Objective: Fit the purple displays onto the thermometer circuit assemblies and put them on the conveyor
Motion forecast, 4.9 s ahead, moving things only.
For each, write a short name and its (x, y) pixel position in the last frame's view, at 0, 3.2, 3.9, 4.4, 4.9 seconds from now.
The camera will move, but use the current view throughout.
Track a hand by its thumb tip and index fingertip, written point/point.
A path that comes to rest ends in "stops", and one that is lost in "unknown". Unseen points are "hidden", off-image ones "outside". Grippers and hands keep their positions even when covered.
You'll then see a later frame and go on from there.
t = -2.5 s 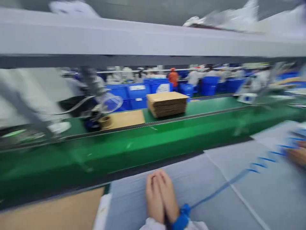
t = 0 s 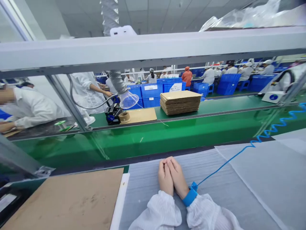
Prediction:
right hand: (167, 159)/(164, 164) (168, 152)/(163, 152) (169, 153)/(163, 152) (164, 159)/(160, 163) (166, 168)/(164, 169)

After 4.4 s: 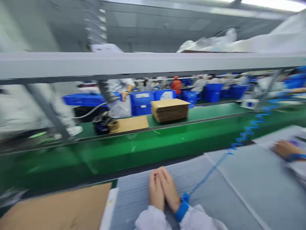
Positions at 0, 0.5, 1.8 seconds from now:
left hand: (159, 173)/(160, 173) (155, 182)/(161, 182) (149, 186)/(150, 181)
right hand: (154, 172)/(150, 177) (156, 183)/(155, 184) (154, 188)/(154, 190)

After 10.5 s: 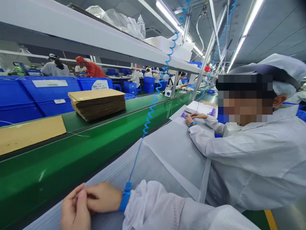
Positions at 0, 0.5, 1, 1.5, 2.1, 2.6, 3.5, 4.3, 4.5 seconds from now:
left hand: (82, 192)/(82, 185) (89, 212)/(91, 205) unknown
right hand: (76, 208)/(79, 209) (87, 224)/(88, 222) unknown

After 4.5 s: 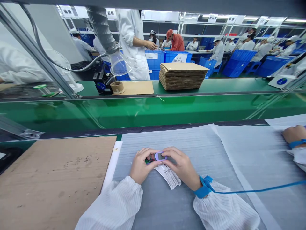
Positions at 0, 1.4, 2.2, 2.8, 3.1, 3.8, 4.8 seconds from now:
right hand: (163, 160)/(160, 155) (164, 160)/(160, 156) (164, 160)/(159, 155) (165, 160)/(159, 155) (165, 160)/(159, 156) (167, 156)/(167, 157) (167, 158)/(166, 161)

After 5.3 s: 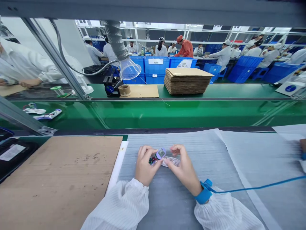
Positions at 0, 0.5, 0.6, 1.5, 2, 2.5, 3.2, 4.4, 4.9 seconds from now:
white thermometer assembly with purple display: (164, 159) (163, 156) (162, 155) (161, 157) (159, 159) (162, 164) (165, 170) (264, 151) hidden
white thermometer assembly with purple display: (49, 116) (49, 116) (49, 116) (49, 116) (49, 116) (49, 116) (49, 116) (49, 116) (93, 114)
left hand: (161, 157)/(159, 153) (160, 160)/(153, 141) (163, 161)/(158, 144) (167, 163)/(163, 148) (167, 164)/(162, 151) (167, 165)/(166, 156) (171, 177)/(167, 169) (167, 160)/(165, 160) (119, 118)/(117, 113)
right hand: (166, 159)/(172, 151) (163, 160)/(170, 151) (164, 159)/(171, 151) (164, 164)/(168, 153) (162, 166)/(166, 155) (161, 168)/(166, 153) (167, 175)/(162, 163) (202, 136)/(201, 129) (163, 147)/(160, 149)

